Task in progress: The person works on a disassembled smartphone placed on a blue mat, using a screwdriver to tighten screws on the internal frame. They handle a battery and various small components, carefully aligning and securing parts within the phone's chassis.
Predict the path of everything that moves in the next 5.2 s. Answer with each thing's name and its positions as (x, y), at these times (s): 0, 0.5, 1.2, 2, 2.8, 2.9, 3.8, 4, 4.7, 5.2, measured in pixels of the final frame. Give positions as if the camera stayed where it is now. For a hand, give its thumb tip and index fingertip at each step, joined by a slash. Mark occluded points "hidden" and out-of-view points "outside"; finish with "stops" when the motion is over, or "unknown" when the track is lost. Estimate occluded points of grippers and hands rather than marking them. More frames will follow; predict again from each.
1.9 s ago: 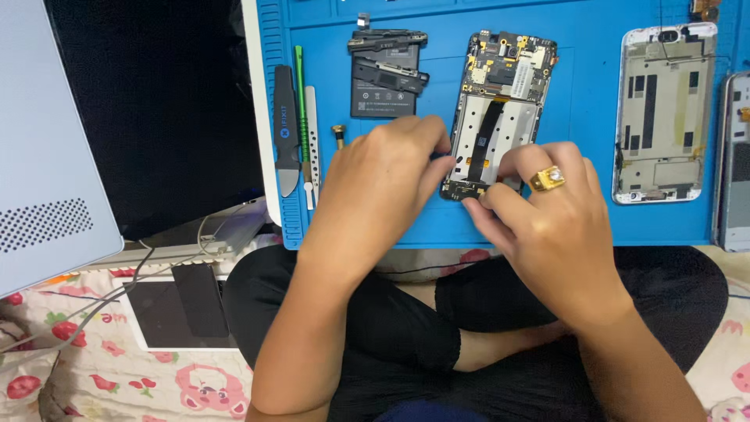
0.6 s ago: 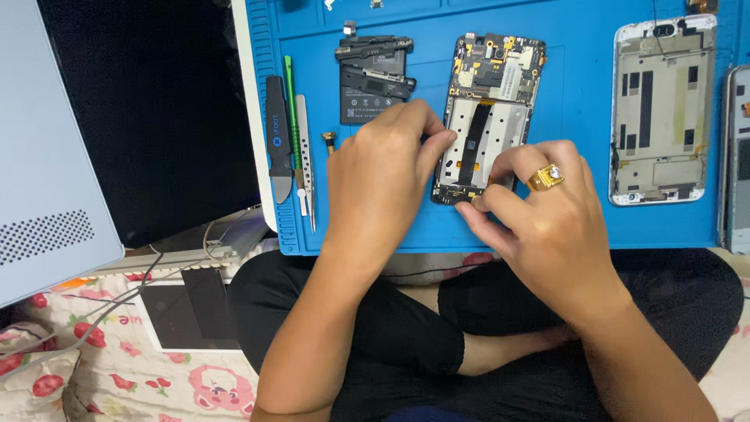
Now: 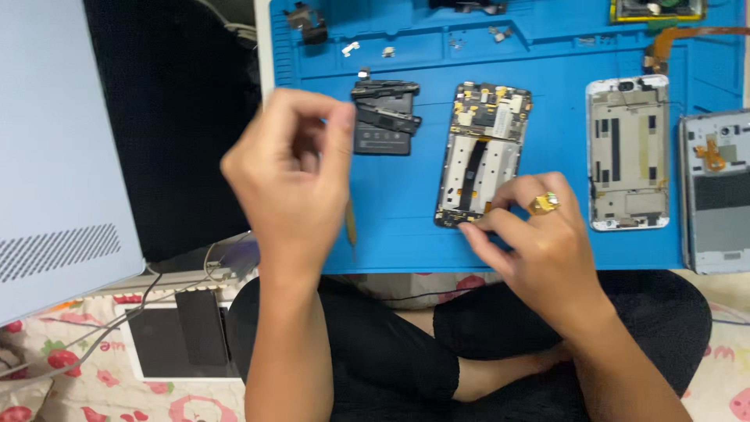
narrow black flex cable: hidden hidden hidden (474, 4) (468, 3) (467, 9) (504, 176) (497, 198) (500, 198) (495, 207)
left hand: (345, 104)/(344, 127) (266, 85)/(266, 110) (305, 88)/(302, 110) (284, 106)/(287, 127) (321, 112)/(320, 128) (323, 112)/(328, 127) (509, 191)/(500, 185) (500, 187)/(495, 178) (470, 262)/(496, 229) (476, 273)/(499, 226)
right hand: (463, 220)/(486, 227) (537, 175)/(537, 192) (543, 168)/(533, 173) outside/(532, 11) outside/(515, 5) outside/(514, 7) (504, 180)/(512, 155) (498, 170)/(507, 175) (513, 170)/(520, 174) (515, 177)/(513, 182)

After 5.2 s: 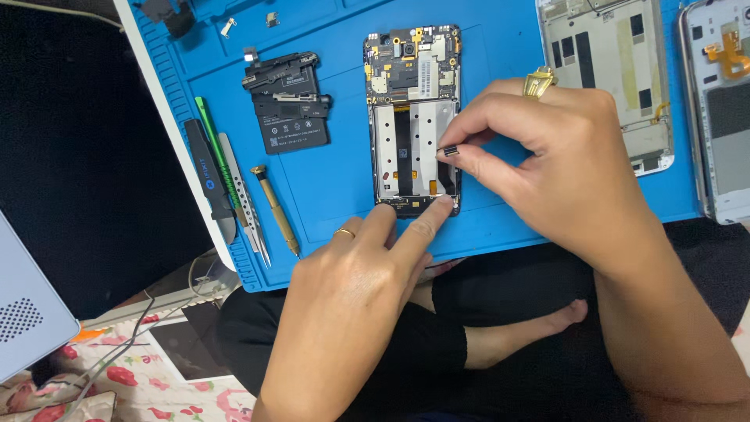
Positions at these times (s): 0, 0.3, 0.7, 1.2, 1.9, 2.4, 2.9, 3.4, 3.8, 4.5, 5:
narrow black flex cable: (446, 173) (446, 174) (446, 174) (443, 168) (444, 147) (442, 138) (443, 141) (443, 149) stops
left hand: (429, 259)/(445, 200) (417, 261)/(449, 204) (412, 258)/(448, 202) (428, 247)/(446, 200) (434, 224)/(438, 157) (421, 216)/(439, 160) (414, 216)/(436, 162) (410, 222)/(440, 171) (389, 234)/(442, 180) (411, 228)/(437, 159) (413, 227)/(436, 160)
right hand: (448, 138)/(446, 147) (448, 140)/(447, 146) (447, 144)/(449, 148) (444, 137)/(447, 138) (434, 126)/(446, 123) (451, 91)/(449, 99) (456, 97)/(467, 101) (450, 117)/(455, 115) (449, 115)/(457, 111) (460, 129)/(445, 128) (461, 127)/(448, 128)

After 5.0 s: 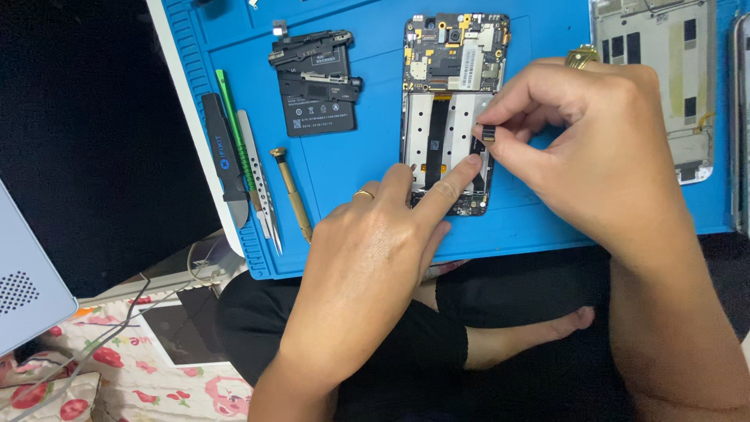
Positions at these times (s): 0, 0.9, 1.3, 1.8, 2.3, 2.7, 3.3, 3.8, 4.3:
narrow black flex cable: (478, 147) (479, 135) (481, 130) (483, 129) (481, 128) (479, 129) (479, 136) stops
left hand: (438, 226)/(472, 158) (463, 222)/(473, 147) (472, 225)/(475, 141) (469, 226)/(474, 140) (466, 225)/(470, 142) (459, 218)/(469, 140) (390, 188)/(419, 144) (276, 157)/(289, 132) (413, 197)/(396, 195)
right hand: (498, 127)/(486, 126) (495, 110)/(478, 104) (487, 90)/(490, 78) (493, 83)/(497, 76) (504, 115)/(497, 82) (522, 98)/(499, 87) (489, 179)/(503, 117) (486, 205)/(501, 101) (476, 206)/(494, 99)

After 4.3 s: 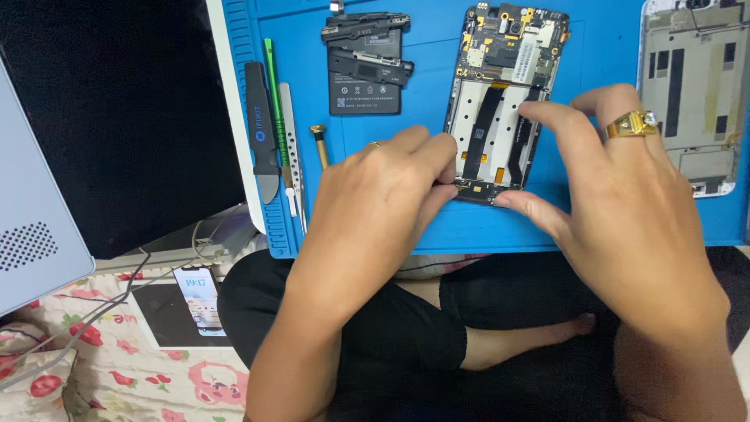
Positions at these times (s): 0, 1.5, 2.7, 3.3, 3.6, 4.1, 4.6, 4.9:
black plastic speaker module: (370, 67) (369, 72) (481, 185) (485, 193) stops
left hand: (448, 189)/(435, 184) (369, 85)/(376, 55) (474, 190)/(478, 171) (468, 187)/(466, 186) (468, 182)/(470, 183) (467, 188)/(470, 189) (460, 187)/(448, 192) (459, 193)/(450, 189)
right hand: (505, 204)/(538, 102) (560, 151)/(573, 95) (522, 200)/(527, 196) (515, 203)/(520, 191) (513, 197)/(527, 193) (517, 197)/(526, 193) (501, 216)/(519, 187) (506, 212)/(529, 190)

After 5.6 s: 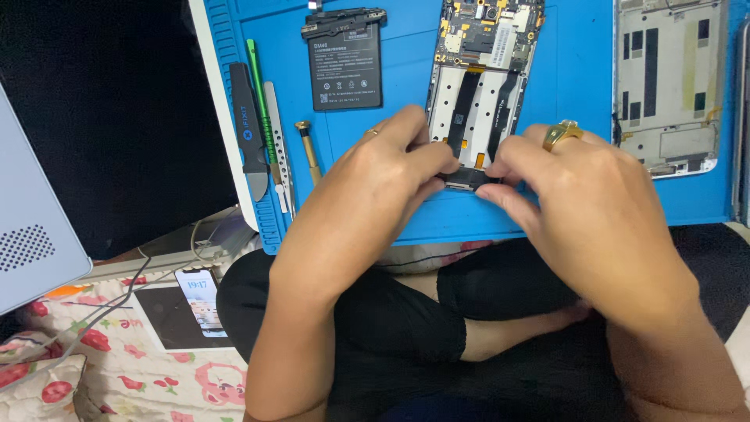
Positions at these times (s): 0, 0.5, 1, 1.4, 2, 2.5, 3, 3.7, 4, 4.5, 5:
gold precision screwdriver: (315, 172) (315, 172) (315, 172) (315, 172) (319, 161) (296, 72) outside outside (394, 85) (402, 92) (404, 93)
left hand: (434, 176)/(437, 179) (444, 175)/(436, 178) (448, 165)/(430, 171) (407, 190)/(413, 173) (314, 146)/(296, 162) (268, 45)/(277, 54) outside outside (405, 99)/(378, 67) (417, 106)/(391, 80) (422, 105)/(395, 79)
right hand: (487, 195)/(505, 174) (483, 192)/(504, 182) (471, 176)/(487, 175) (454, 189)/(460, 185) (430, 188)/(454, 189) (438, 169)/(465, 206) (431, 176)/(468, 190) (466, 141)/(482, 144) (468, 125)/(492, 85) (479, 110)/(485, 115) (483, 109)/(488, 116)

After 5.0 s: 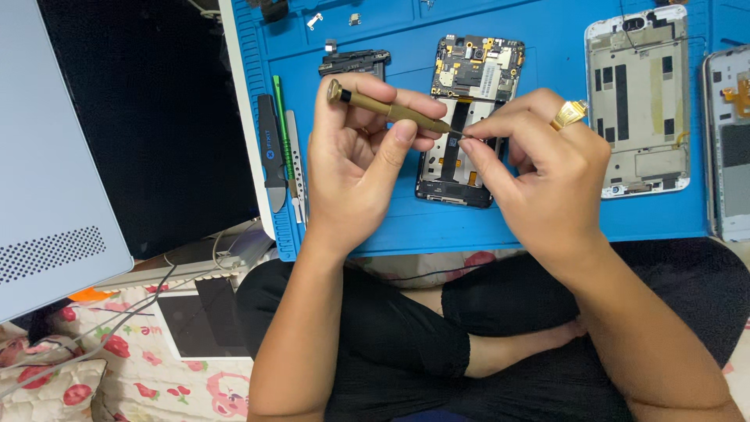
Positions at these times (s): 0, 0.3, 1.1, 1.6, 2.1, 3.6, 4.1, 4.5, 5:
gold precision screwdriver: (395, 113) (393, 117) (372, 159) (385, 163) hidden hidden hidden hidden hidden
left hand: (409, 122)/(389, 102) (412, 125)/(393, 105) (400, 171)/(387, 133) (408, 171)/(402, 140) (427, 175)/(414, 160) (431, 170)/(468, 139) (414, 171)/(444, 132) (422, 181)/(468, 141) (410, 175)/(443, 128)
right hand: (469, 128)/(473, 134) (468, 130)/(472, 135) (436, 190)/(440, 179) (437, 189)/(442, 178) (439, 188)/(448, 181) (446, 181)/(464, 175) (440, 183)/(457, 179) (441, 186)/(456, 172) (439, 184)/(461, 182)

